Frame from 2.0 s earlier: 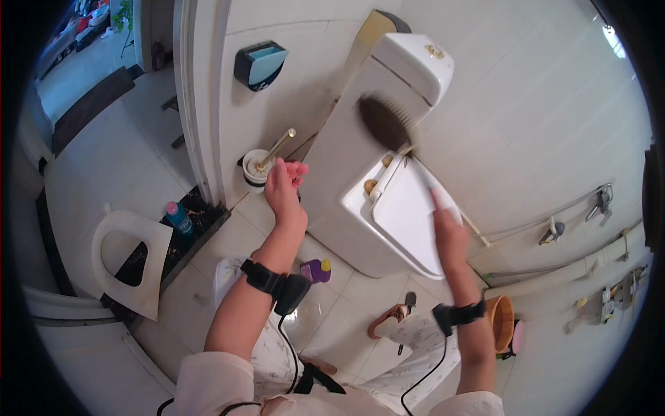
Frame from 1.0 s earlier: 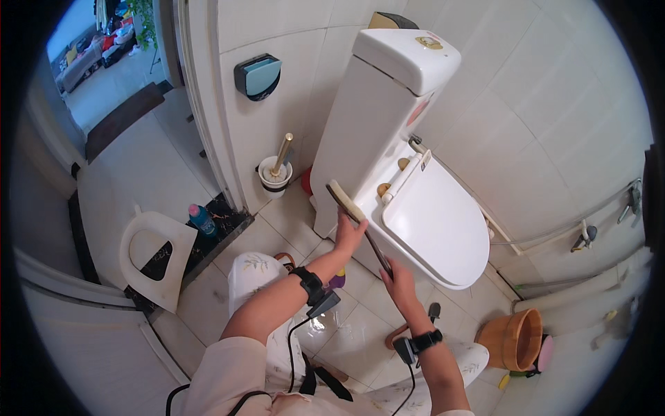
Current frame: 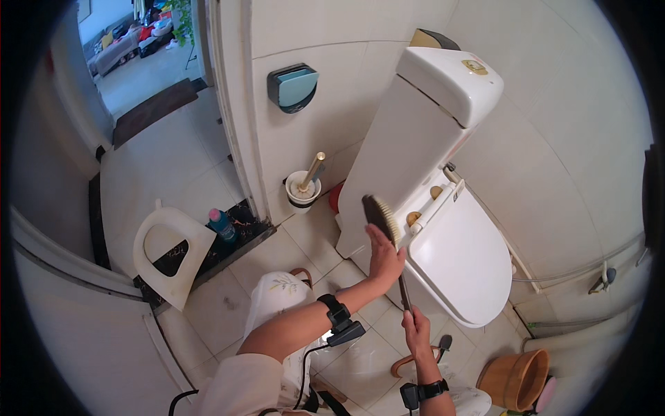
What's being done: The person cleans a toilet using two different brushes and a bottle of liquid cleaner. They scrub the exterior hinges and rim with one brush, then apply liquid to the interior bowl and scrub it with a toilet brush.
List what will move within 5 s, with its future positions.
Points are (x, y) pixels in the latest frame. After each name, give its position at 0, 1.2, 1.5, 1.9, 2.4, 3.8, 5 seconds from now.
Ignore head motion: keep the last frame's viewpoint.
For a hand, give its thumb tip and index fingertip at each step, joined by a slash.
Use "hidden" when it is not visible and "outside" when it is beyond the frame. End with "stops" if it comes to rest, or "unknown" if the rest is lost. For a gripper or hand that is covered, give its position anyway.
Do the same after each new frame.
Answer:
brown long-handled bristle brush: (396, 248) (388, 235) (440, 233) (404, 236) (399, 195) (412, 222) (447, 232)
left hand: (403, 249)/(370, 228) (406, 250)/(372, 223) (440, 262)/(434, 210) (384, 202)/(369, 170) (393, 196)/(384, 165) (400, 202)/(396, 170) (403, 213)/(398, 196)
right hand: (406, 312)/(404, 313) (405, 303)/(404, 305) (433, 313)/(449, 296) (395, 303)/(397, 284) (384, 265)/(400, 243) (389, 250)/(387, 245) (464, 258)/(461, 243)

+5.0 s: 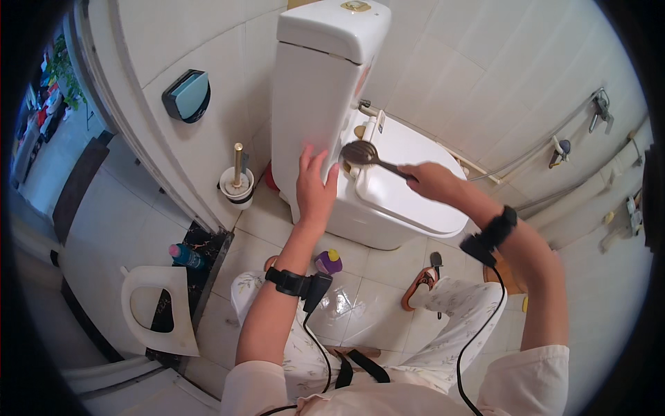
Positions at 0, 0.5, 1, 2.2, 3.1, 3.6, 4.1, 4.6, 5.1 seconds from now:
brown long-handled bristle brush: (387, 165) (394, 138) (400, 200) (440, 199) stops
dark silicone toilet brush: (436, 272) (436, 272) (436, 272) (436, 272) (436, 281) (446, 274) (496, 219) (411, 150) (374, 129)
left hand: (337, 166)/(326, 153) (342, 175)/(332, 161) (331, 177)/(323, 165) (392, 212)/(399, 202) (373, 202)/(381, 191) (380, 200)/(387, 190) (381, 198)/(387, 188) (373, 208)/(373, 197) (372, 197)/(371, 186)
right hand: (413, 182)/(404, 169) (411, 148)/(408, 144) (429, 254)/(432, 230) (451, 296)/(452, 299) (431, 308)/(433, 308) (444, 298)/(445, 300) (494, 252)/(491, 247) (439, 171)/(428, 156) (386, 144)/(389, 147)

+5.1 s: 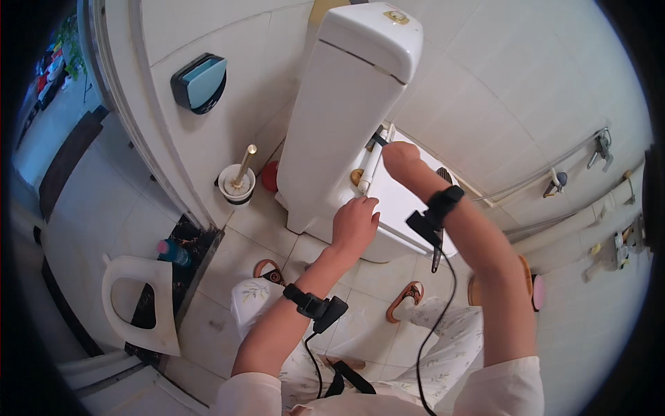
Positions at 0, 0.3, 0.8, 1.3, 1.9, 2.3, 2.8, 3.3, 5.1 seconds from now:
dark silicone toilet brush: (382, 142) (377, 148) (396, 148) (381, 146) (394, 129) (376, 129) (379, 128) (387, 128) (392, 113)
left hand: (376, 214)/(376, 203) (364, 208)/(362, 196) (363, 209)/(359, 197) (359, 209)/(356, 194) (361, 209)/(358, 195) (364, 215)/(361, 199) (366, 214)/(362, 200) (359, 207)/(354, 193) (358, 213)/(354, 199)
right hand: (393, 160)/(395, 163) (394, 163)/(397, 166) (432, 145)/(431, 143) (403, 154)/(405, 155) (420, 125)/(422, 124) (393, 133)/(394, 135) (394, 136)/(394, 139) (398, 132)/(399, 135) (410, 78)/(407, 81)

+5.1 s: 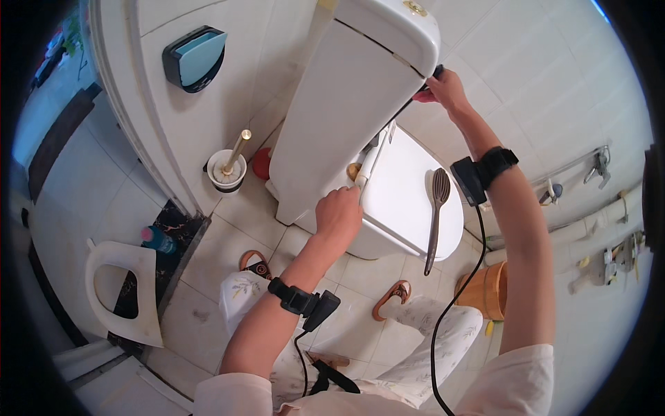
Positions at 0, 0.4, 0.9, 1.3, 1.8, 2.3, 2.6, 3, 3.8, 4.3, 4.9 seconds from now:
brown long-handled bristle brush: (435, 219) (435, 219) (435, 219) (435, 219) (430, 214) (417, 214) (388, 172) (389, 151) (375, 156) (404, 199) (416, 210)
dark silicone toilet brush: (401, 109) (435, 123) (497, 176) (489, 220) (461, 238) (470, 235) (457, 228) (391, 186) (399, 234) (469, 232) (445, 224)
left hand: (359, 210)/(355, 196) (372, 217)/(370, 211) (387, 245)/(387, 241) (429, 243)/(429, 221) (420, 236)/(423, 220) (402, 229)/(402, 224) (366, 205)/(366, 184) (349, 187)/(356, 163) (351, 191)/(356, 167) (391, 218)/(393, 202) (304, 240)/(303, 233)
right hand: (426, 76)/(422, 78) (483, 102)/(476, 104) (547, 201)/(538, 194) (511, 254)/(505, 245) (470, 265)/(465, 257) (464, 269)/(467, 258) (467, 263)/(470, 245) (404, 213)/(402, 213) (425, 263)/(419, 248) (462, 268)/(465, 255) (436, 258)/(446, 246)

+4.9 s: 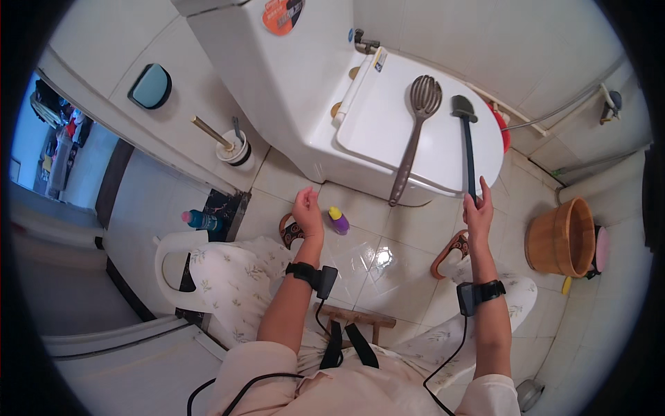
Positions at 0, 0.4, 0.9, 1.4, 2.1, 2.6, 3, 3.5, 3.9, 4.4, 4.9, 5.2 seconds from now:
purple cleaner bottle: (340, 223) (340, 223) (327, 217) (331, 212) (359, 210) (346, 203) (324, 196) (367, 167) (386, 112) (382, 102) (367, 115) (328, 196)
yellow bottle cap: (335, 213) (335, 213) (312, 205) (290, 201) (314, 170) (297, 154) (267, 155) (209, 128) (218, 129) (220, 129) (228, 131) (252, 145)
left hand: (319, 195)/(317, 188) (354, 239)/(330, 221) (333, 211)/(323, 206) (331, 205)/(320, 185) (348, 161)/(351, 150) (335, 154)/(335, 132) (314, 141)/(315, 133) (259, 117)/(258, 116) (269, 119)/(269, 118) (271, 120)/(270, 118) (273, 120)/(275, 117) (290, 131)/(297, 128)
right hand: (468, 197)/(482, 179) (458, 205)/(480, 180) (417, 242)/(415, 224) (343, 225)/(357, 196) (354, 240)/(367, 214) (348, 228)/(364, 208) (335, 226)/(352, 200) (373, 188)/(391, 168) (391, 116)/(408, 106) (384, 104)/(403, 97) (375, 131)/(390, 115) (343, 220)/(356, 190)

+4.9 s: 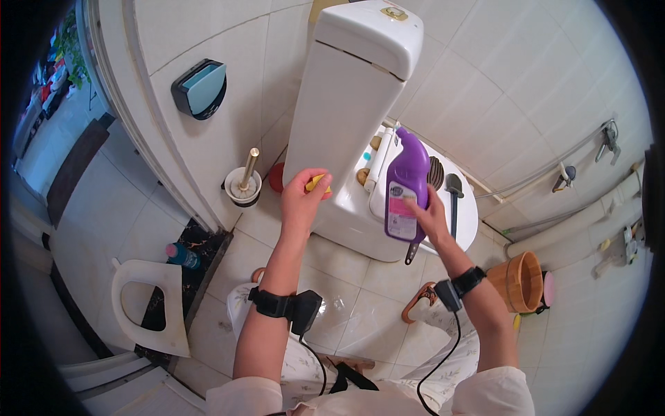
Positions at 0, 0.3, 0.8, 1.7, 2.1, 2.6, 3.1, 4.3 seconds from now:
dark silicone toilet brush: (454, 218) (454, 218) (454, 218) (454, 218) (454, 218) (454, 218) (454, 218) (462, 184)
purple cleaner bottle: (407, 189) (376, 256) (384, 274) (381, 277) (368, 274) (351, 280) (347, 288) (357, 289)
yellow bottle cap: (319, 184) (343, 205) (365, 238) (359, 249) (359, 256) (344, 276) (346, 285) (367, 283)
left hand: (329, 176)/(327, 172) (345, 191)/(345, 188) (357, 226)/(361, 225) (357, 245)/(358, 240) (354, 255)/(351, 253) (349, 275)/(341, 276) (351, 285)/(344, 286) (337, 203)/(333, 194)
right hand: (406, 202)/(415, 189) (376, 275)/(384, 249) (377, 291)/(385, 264) (373, 295)/(380, 275) (362, 290)/(368, 274) (347, 290)/(348, 277) (344, 295)/(346, 279) (485, 223)/(483, 208)

